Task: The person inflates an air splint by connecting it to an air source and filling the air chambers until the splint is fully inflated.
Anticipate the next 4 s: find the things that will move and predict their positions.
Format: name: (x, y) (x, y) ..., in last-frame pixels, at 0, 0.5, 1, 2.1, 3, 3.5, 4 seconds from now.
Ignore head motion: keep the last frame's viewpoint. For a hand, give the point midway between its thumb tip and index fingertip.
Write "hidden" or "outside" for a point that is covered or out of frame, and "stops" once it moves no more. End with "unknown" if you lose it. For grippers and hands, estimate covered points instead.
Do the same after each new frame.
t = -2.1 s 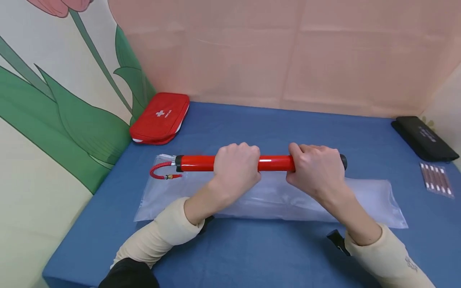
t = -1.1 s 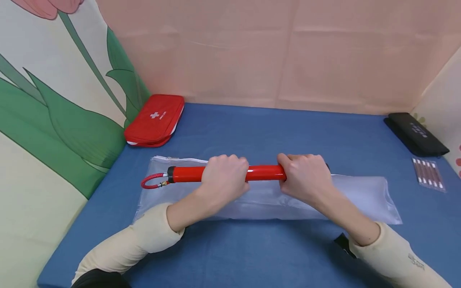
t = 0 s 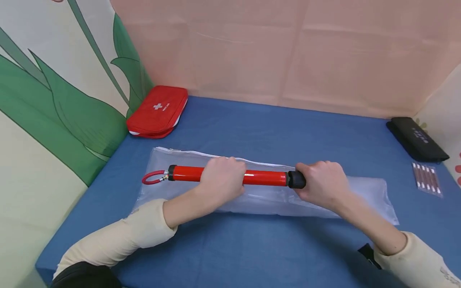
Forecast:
red hand air pump: (245, 177) (238, 175) (241, 178) (227, 170) (228, 168) (242, 176) (227, 165)
left hand: (232, 182) (231, 179) (231, 183) (222, 175) (221, 173) (235, 180) (221, 167)
right hand: (299, 181) (301, 181) (294, 183) (317, 178) (320, 176) (290, 177) (321, 176)

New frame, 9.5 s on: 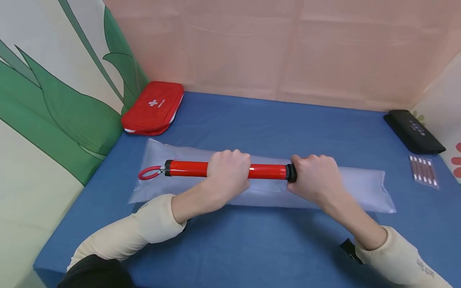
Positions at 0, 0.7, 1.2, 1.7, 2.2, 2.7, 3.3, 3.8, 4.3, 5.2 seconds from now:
red hand air pump: (245, 170) (244, 170) (249, 173) (240, 168) (242, 176) (236, 168) (226, 168) (242, 173) (223, 168) (221, 171)
left hand: (235, 177) (233, 176) (238, 178) (230, 174) (231, 180) (228, 174) (220, 175) (232, 179) (217, 174) (218, 178)
right hand: (295, 176) (311, 175) (296, 175) (312, 176) (292, 181) (304, 177) (313, 173) (287, 176) (321, 172) (318, 176)

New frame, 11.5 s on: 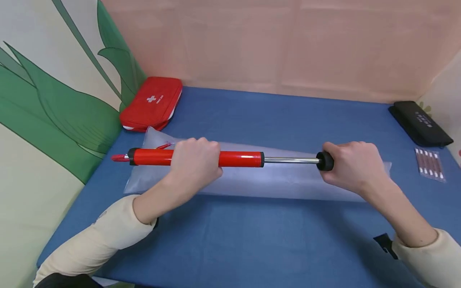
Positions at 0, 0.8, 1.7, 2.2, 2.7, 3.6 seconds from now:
red hand air pump: (236, 161) (217, 152) (242, 162) (254, 162) (240, 149) (223, 153)

